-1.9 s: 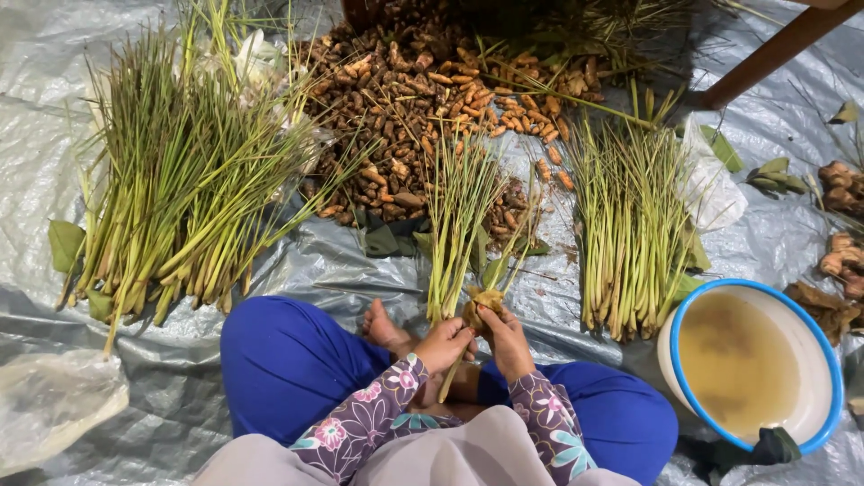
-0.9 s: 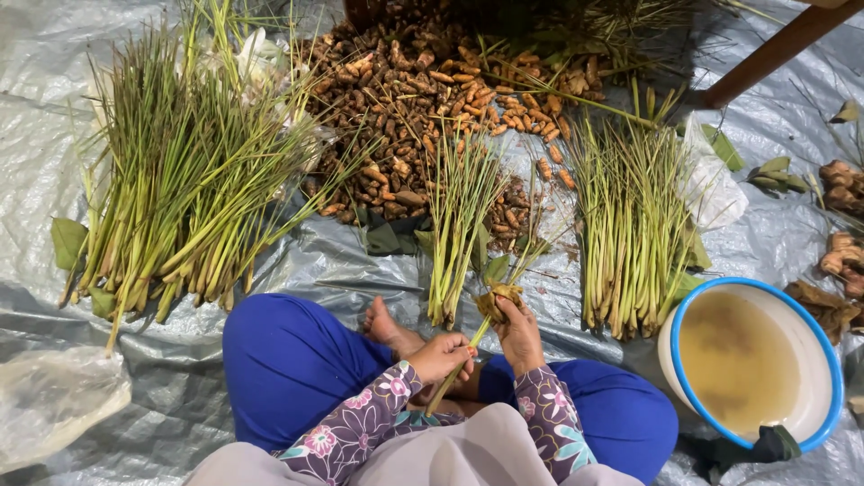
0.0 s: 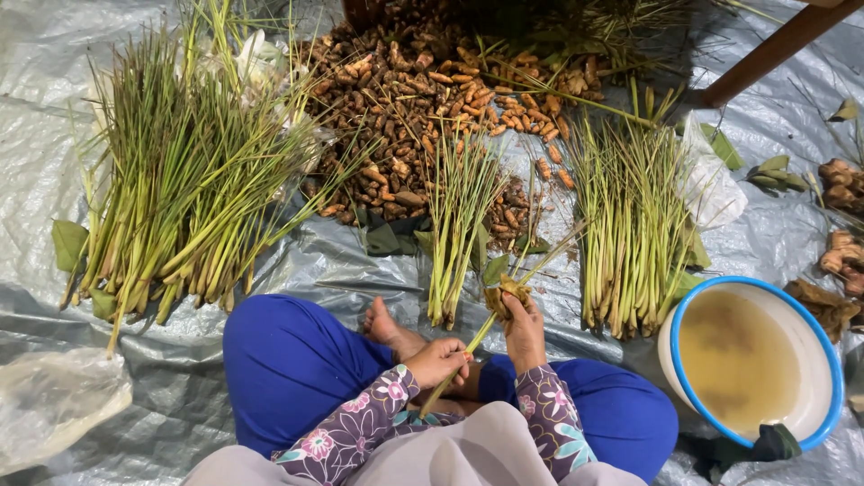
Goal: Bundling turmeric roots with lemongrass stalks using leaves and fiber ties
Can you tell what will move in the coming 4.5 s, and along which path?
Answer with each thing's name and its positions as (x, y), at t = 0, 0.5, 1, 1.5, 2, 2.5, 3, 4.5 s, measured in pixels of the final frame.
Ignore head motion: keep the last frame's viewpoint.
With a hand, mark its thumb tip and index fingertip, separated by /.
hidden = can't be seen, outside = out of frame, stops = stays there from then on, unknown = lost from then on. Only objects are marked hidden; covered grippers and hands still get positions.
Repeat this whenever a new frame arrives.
crumpled yellow-brown rag: (508, 296) (494, 294) (503, 294) (506, 292) (513, 287) (502, 285) (512, 274) (452, 288)
lemongrass stalk: (505, 300) (490, 305) (490, 309) (491, 310) (493, 306) (485, 306) (487, 303) (465, 249)
left hand: (467, 355)/(470, 358) (478, 326)/(484, 330) (472, 333)/(477, 342) (469, 338)/(474, 347) (464, 341)/(470, 348) (479, 315)/(486, 317) (477, 312)/(485, 317) (445, 297)/(451, 296)
right hand: (504, 295)/(510, 287) (490, 298)/(495, 288) (498, 293)/(504, 287) (506, 292)/(509, 285) (508, 285)/(515, 279) (501, 282)/(504, 275) (511, 272)/(515, 265) (463, 284)/(461, 279)

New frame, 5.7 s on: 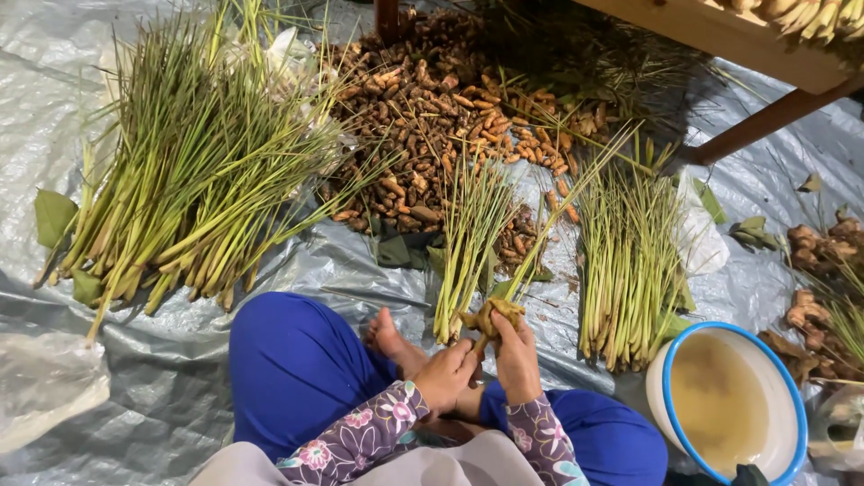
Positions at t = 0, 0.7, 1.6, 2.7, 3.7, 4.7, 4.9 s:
lemongrass stalk: (525, 267) (527, 308) (526, 292) (505, 282) (518, 287) (518, 296) (517, 297)
left hand: (476, 353)/(474, 362) (469, 351)/(467, 343) (487, 362)/(485, 360) (473, 342)/(476, 337) (489, 357)/(491, 356) (486, 369)/(489, 370) (490, 363)/(493, 364)
right hand: (494, 313)/(488, 310) (486, 328)/(482, 317) (503, 319)/(486, 314) (479, 332)/(474, 325) (504, 316)/(495, 309) (514, 312)/(507, 303) (511, 313)/(510, 307)

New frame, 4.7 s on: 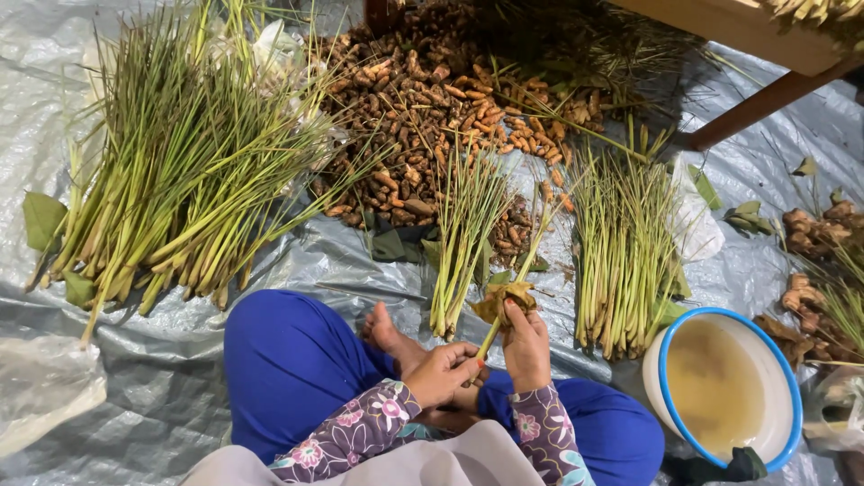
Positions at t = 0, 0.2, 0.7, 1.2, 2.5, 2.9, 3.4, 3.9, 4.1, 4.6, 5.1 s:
crumpled yellow-brown rag: (504, 300) (501, 300) (492, 304) (506, 296) (503, 295) (511, 292) (487, 306) (508, 292) (519, 287) (536, 285) (545, 283)
lemongrass stalk: (513, 288) (512, 289) (504, 284) (506, 302) (496, 310) (495, 315) (479, 311) (493, 317) stops
left hand: (483, 362)/(486, 363) (487, 356)/(490, 357) (487, 334)/(493, 326) (484, 350)/(489, 342) (476, 340)/(481, 334) (471, 350)/(479, 347) (469, 333)/(474, 330) (472, 349)/(479, 349) (470, 356)/(478, 355) stops
right hand: (509, 304)/(502, 295) (507, 305)/(505, 300) (493, 309)/(494, 309) (510, 298)/(512, 290) (506, 297)/(509, 287) (515, 292)/(518, 286) (502, 309)/(480, 306) (514, 295)/(505, 283) (523, 291)/(519, 281) (530, 288)/(525, 282) (543, 285)/(536, 282)

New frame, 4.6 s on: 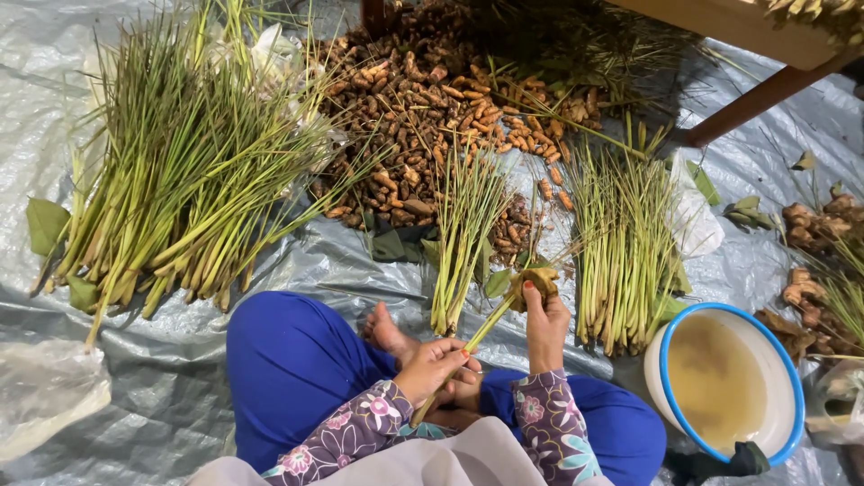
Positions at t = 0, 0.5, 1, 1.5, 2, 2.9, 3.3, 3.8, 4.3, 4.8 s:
crumpled yellow-brown rag: (535, 285) (544, 283) (555, 269) (588, 247) (675, 257) (482, 315) (495, 311) (517, 299) (528, 290) (569, 277)
lemongrass stalk: (497, 313) (494, 315) (480, 313) (474, 313) (456, 306) (479, 309) (476, 306) (476, 304) (476, 304) (466, 307)
left hand: (468, 353)/(475, 355) (466, 354)/(471, 355) (454, 351)/(458, 351) (451, 348)/(453, 354) (441, 332)/(449, 330) (467, 334)/(468, 334) (463, 335)/(460, 331) (458, 340)/(454, 337) (457, 342)/(454, 339) (449, 344)/(445, 341)
right hand: (529, 288)/(524, 282) (541, 285)/(535, 281) (554, 267)/(548, 264) (585, 246)/(581, 238) (679, 263)/(680, 261) (488, 316)/(474, 313) (489, 313)/(481, 314) (515, 297)/(507, 292) (528, 290)/(524, 281) (570, 277)/(572, 263)

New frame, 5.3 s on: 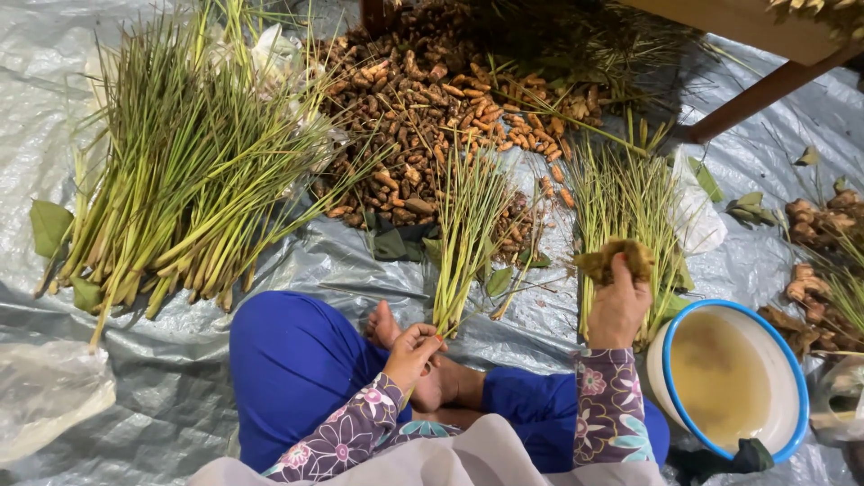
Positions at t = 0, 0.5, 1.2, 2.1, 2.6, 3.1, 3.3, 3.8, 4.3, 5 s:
crumpled yellow-brown rag: (617, 261) (561, 293) (479, 315) (520, 291) (531, 285) (546, 279) (546, 278) (565, 265) (579, 256) (591, 242)
lemongrass stalk: (455, 304) (457, 309) (474, 317) (487, 321) (489, 319) (492, 319) (492, 318) (495, 319) (496, 317) (491, 310)
left hand: (440, 338)/(437, 333) (444, 337)/(441, 327) (462, 341)/(461, 332) (462, 349)/(460, 342) (461, 350)/(459, 343) (462, 354)/(458, 349) (463, 354)/(458, 350) (460, 356)/(454, 352) (458, 356)/(454, 352) (449, 351)/(447, 347)
right hand: (619, 257)/(631, 246) (566, 290)/(567, 275) (468, 307)/(468, 319) (519, 288)/(518, 284) (531, 281)/(532, 275) (549, 274)/(547, 263) (550, 273)/(550, 262) (571, 260)/(577, 249) (580, 248)/(585, 239) (588, 234)/(590, 226)

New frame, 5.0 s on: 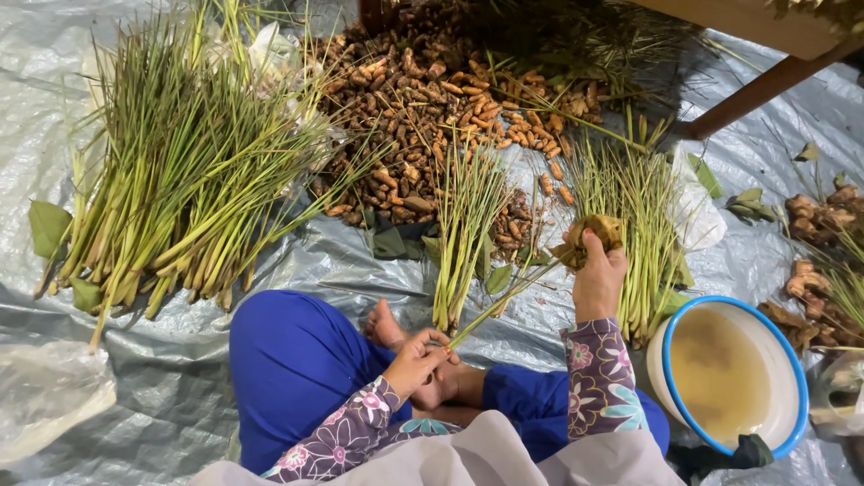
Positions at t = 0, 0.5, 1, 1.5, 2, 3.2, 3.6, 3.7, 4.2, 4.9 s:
crumpled yellow-brown rag: (591, 239) (608, 225) (625, 264) (536, 337) (543, 325) (647, 331) (631, 324) (621, 322) (557, 321) (492, 323)
lemongrass stalk: (491, 308) (489, 304) (460, 282) (448, 238) hidden hidden hidden hidden hidden hidden
lemongrass stalk: hidden hidden hidden hidden hidden (593, 261) (588, 251) (587, 246) (503, 263) (514, 264)
left hand: (449, 349)/(447, 345) (444, 347)/(441, 344) (449, 317)/(447, 312) (455, 268)/(454, 262) (488, 271)/(485, 249) (594, 333)/(577, 325) (579, 325)/(571, 322) (566, 321)/(560, 317) (480, 358)/(477, 347) (485, 341)/(479, 324)
right hand: (588, 232)/(590, 223) (611, 218)/(619, 206) (621, 255)/(630, 242) (532, 331)/(537, 320) (539, 330)/(548, 319) (663, 333)/(673, 326) (642, 322)/(651, 318) (630, 320)/(642, 317) (566, 313)/(563, 313) (486, 328)/(485, 317)

